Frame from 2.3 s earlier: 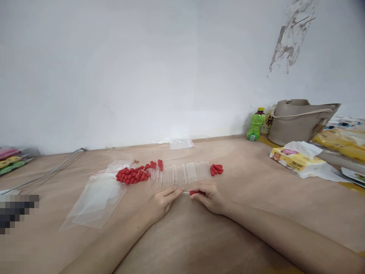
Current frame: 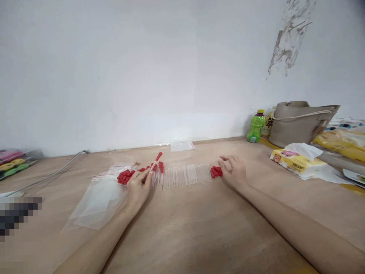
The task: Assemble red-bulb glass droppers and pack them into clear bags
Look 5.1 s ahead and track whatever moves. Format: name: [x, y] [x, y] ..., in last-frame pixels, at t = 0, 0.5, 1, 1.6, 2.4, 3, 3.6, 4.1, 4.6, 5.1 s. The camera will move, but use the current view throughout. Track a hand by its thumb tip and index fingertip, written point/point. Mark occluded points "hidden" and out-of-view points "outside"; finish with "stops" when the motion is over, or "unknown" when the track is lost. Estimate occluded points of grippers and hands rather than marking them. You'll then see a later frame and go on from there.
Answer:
red rubber bulb: [159, 156] [157, 165] hidden hidden hidden hidden hidden hidden hidden hidden
red rubber bulb: hidden hidden hidden [221, 165] [213, 162] [192, 186] [194, 192] stops
clear glass dropper tube: hidden hidden hidden [176, 176] [176, 184] [183, 187] [185, 193] stops
left hand: [151, 173]/[152, 169] [155, 175]/[156, 175] [167, 175]/[164, 176] [176, 171]/[168, 172] [171, 190]/[175, 186] [175, 193]/[182, 187] [174, 196]/[187, 188] [176, 197]/[187, 189] [178, 197]/[182, 195] [181, 199]/[184, 195]
right hand: [221, 162]/[220, 158] [223, 162]/[223, 161] [219, 164]/[218, 165] [216, 168]/[217, 169] [214, 162]/[212, 162] [194, 188]/[187, 187] [194, 193]/[188, 192] [194, 195]/[188, 192] [194, 196]/[191, 196] [191, 197]/[187, 195]

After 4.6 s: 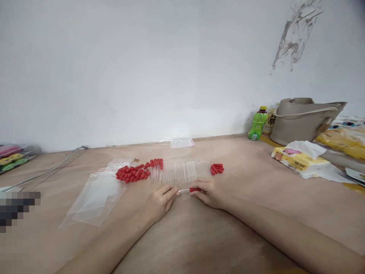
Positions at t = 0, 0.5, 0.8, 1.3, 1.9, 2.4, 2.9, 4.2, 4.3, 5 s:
red rubber bulb: [194, 190] [194, 191] [174, 164] [161, 162] hidden hidden hidden hidden hidden hidden
clear glass dropper tube: [182, 191] [182, 192] [164, 171] [159, 171] hidden hidden hidden hidden hidden hidden
red rubber bulb: hidden hidden hidden hidden hidden [220, 163] [217, 159] [193, 192] [192, 193] [193, 188]
clear glass dropper tube: hidden hidden hidden hidden hidden hidden [177, 169] [183, 194] [183, 194] [182, 190]
left hand: [176, 194]/[181, 192] [179, 196]/[183, 192] [159, 179]/[165, 171] [161, 173]/[165, 172] [174, 170]/[171, 172] [176, 167]/[171, 168] [175, 168]/[175, 171] [177, 196]/[185, 194] [177, 197]/[185, 194] [178, 194]/[179, 192]
right hand: [192, 193]/[190, 193] [190, 194]/[186, 192] [207, 172]/[205, 165] [221, 161]/[221, 160] [217, 163]/[217, 164] [218, 162]/[219, 166] [219, 158]/[215, 159] [193, 193]/[188, 194] [193, 195]/[189, 196] [194, 190]/[189, 188]

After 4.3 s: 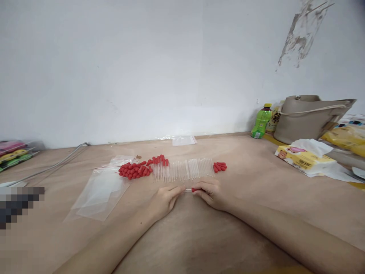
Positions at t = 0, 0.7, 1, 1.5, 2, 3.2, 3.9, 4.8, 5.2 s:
red rubber bulb: [195, 190] [196, 185] [196, 188] [195, 189] [177, 157] hidden hidden hidden hidden
clear glass dropper tube: [186, 190] [185, 186] [185, 189] [185, 190] [168, 164] hidden hidden hidden hidden
red rubber bulb: hidden hidden hidden hidden hidden [224, 163] [222, 155] [192, 182] [193, 185]
clear glass dropper tube: hidden hidden hidden hidden hidden hidden [184, 161] [181, 183] [184, 186]
left hand: [180, 193]/[187, 191] [181, 190]/[182, 188] [180, 193]/[182, 189] [181, 192]/[184, 189] [163, 171]/[169, 165] [187, 164]/[182, 166] [182, 164]/[181, 165] [175, 187]/[180, 183] [175, 190]/[183, 184]
right hand: [197, 192]/[192, 192] [197, 187]/[192, 184] [196, 190]/[192, 188] [194, 192]/[190, 190] [230, 155]/[228, 157] [222, 160]/[220, 162] [225, 155]/[223, 156] [195, 185]/[187, 182] [193, 188]/[187, 185]

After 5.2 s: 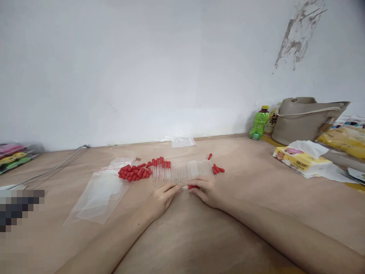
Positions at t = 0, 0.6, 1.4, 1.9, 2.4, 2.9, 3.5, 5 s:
red rubber bulb: [192, 187] [192, 190] [194, 189] [193, 187] [175, 161] [171, 164] hidden hidden
clear glass dropper tube: [183, 188] [184, 189] [183, 190] [182, 189] [170, 170] hidden hidden hidden
red rubber bulb: [210, 156] [210, 156] [210, 156] [210, 156] [210, 156] [212, 158] [211, 151] [197, 186]
left hand: [174, 192]/[182, 186] [178, 194]/[187, 187] [178, 194]/[180, 192] [178, 192]/[182, 187] [169, 175]/[171, 177] [177, 175]/[177, 180] [185, 171]/[181, 172] [178, 190]/[184, 185]
right hand: [192, 190]/[186, 187] [191, 192]/[186, 190] [192, 192]/[189, 191] [193, 190]/[187, 187] [210, 158]/[209, 154] [210, 153]/[215, 157] [213, 149]/[209, 149] [196, 189]/[190, 185]

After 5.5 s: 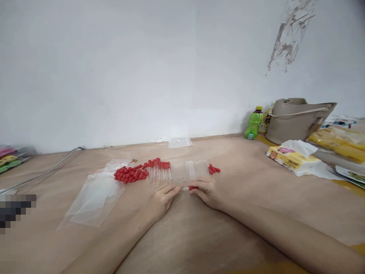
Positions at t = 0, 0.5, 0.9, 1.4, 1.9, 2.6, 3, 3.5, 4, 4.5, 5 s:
red rubber bulb: [193, 188] [193, 192] [194, 187] [195, 190] [193, 186] [170, 162] [171, 164] [174, 164] stops
clear glass dropper tube: [183, 189] [184, 192] [184, 189] [183, 192] [181, 190] hidden hidden hidden hidden hidden [175, 176]
left hand: [175, 193]/[185, 186] [176, 194]/[185, 190] [178, 195]/[183, 187] [177, 196]/[179, 195] [177, 194]/[180, 192] [172, 172]/[173, 176] [181, 177]/[176, 177] [186, 173]/[183, 173] [191, 166]/[184, 166] [189, 163]/[184, 165] [172, 189]/[174, 187]
right hand: [192, 190]/[187, 188] [192, 194]/[190, 194] [193, 188]/[191, 187] [193, 192]/[190, 192] [192, 191]/[188, 185] [218, 162]/[217, 163] [213, 164]/[213, 167] [215, 164]/[214, 168] [215, 165]/[216, 169] [216, 163]/[217, 167] [216, 162]/[215, 165]

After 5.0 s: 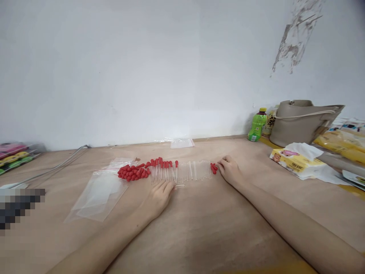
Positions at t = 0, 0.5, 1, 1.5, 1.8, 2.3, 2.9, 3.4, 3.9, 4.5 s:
red rubber bulb: hidden [217, 166] [200, 175] [189, 186] [189, 189] [190, 193] [194, 189] [192, 190] [174, 162] [173, 164]
clear glass dropper tube: [177, 186] [175, 185] [174, 186] [178, 187] [181, 189] [181, 193] [183, 191] [182, 192] [166, 171] hidden
left hand: [174, 188]/[175, 187] [170, 189]/[174, 186] [171, 189]/[174, 187] [173, 191]/[178, 187] [175, 193]/[182, 188] [176, 196]/[183, 192] [176, 195]/[181, 190] [177, 195]/[182, 190] [165, 176]/[169, 175] [179, 173]/[179, 174]
right hand: [218, 163]/[217, 167] [219, 163]/[220, 165] [203, 176]/[198, 173] [190, 189]/[183, 187] [189, 191]/[183, 190] [189, 194]/[187, 195] [193, 191]/[190, 190] [190, 193]/[188, 192] [215, 164]/[213, 163] [216, 164]/[216, 165]

